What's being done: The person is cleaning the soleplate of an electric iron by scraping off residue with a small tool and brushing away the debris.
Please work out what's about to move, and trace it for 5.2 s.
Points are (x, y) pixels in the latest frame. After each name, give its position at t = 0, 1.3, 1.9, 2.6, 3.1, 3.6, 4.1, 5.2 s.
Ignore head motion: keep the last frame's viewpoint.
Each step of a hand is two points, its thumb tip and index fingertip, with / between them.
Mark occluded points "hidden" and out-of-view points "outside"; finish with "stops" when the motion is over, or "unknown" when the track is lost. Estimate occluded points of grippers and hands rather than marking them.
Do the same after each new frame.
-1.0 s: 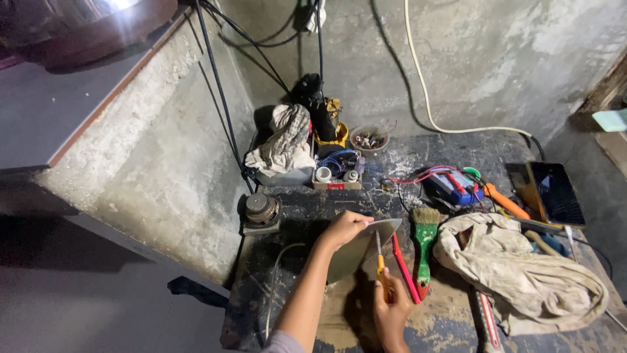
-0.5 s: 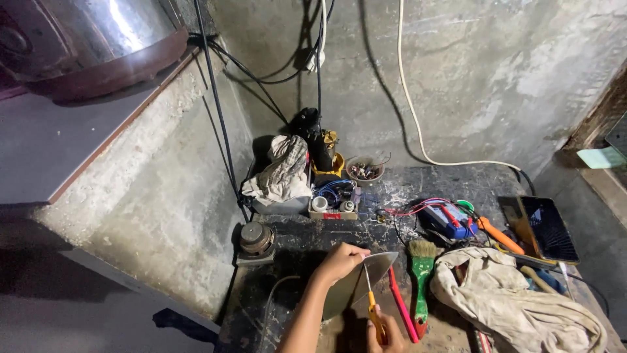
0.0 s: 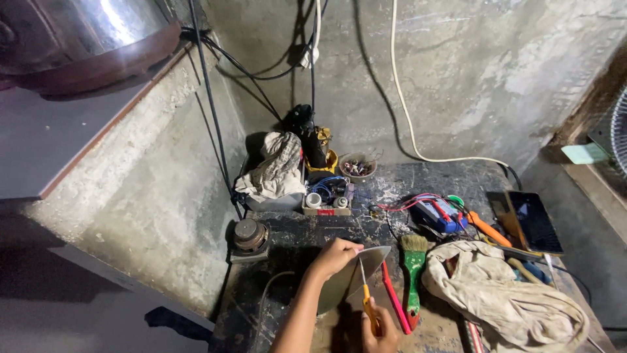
yellow-handled screwdriver: (367, 299) (370, 300) (376, 299) (370, 303) (378, 302) (381, 343) stops
red toothbrush: (394, 296) (394, 296) (394, 296) (394, 296) (394, 296) (394, 291) (411, 294) (355, 288)
left hand: (356, 249)/(364, 247) (356, 249)/(364, 247) (355, 251)/(358, 251) (346, 263)/(338, 254) (345, 262)/(339, 253) (345, 261)/(340, 253) (340, 257)/(342, 254) (339, 260)/(341, 255)
right hand: (368, 312)/(370, 308) (371, 312)/(374, 306) (371, 311)/(373, 305) (367, 314)/(367, 311) (375, 319)/(378, 308) (397, 307)/(406, 296) (414, 323)/(415, 314) (336, 326)/(354, 296)

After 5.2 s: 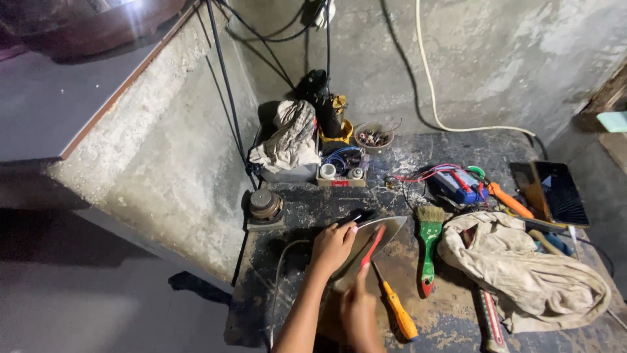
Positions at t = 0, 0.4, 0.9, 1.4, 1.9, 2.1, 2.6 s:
electric iron: (362, 246) (361, 246) (363, 245) (361, 243) (360, 246) (359, 246) (352, 239)
red toothbrush: (368, 257) (359, 260) (377, 256) (368, 259) (379, 251) (415, 238) (408, 242)
left hand: (353, 229)/(355, 225) (352, 230)/(354, 226) (352, 229)/(355, 225) (351, 229)/(354, 225) (353, 229)/(355, 226) (352, 228)/(350, 233) (352, 211)/(328, 220)
right hand: (349, 292)/(367, 265) (343, 297)/(361, 269) (361, 291)/(376, 264) (355, 298)/(368, 269) (384, 277)/(384, 262) (416, 260)/(410, 262) (413, 253)/(416, 261)

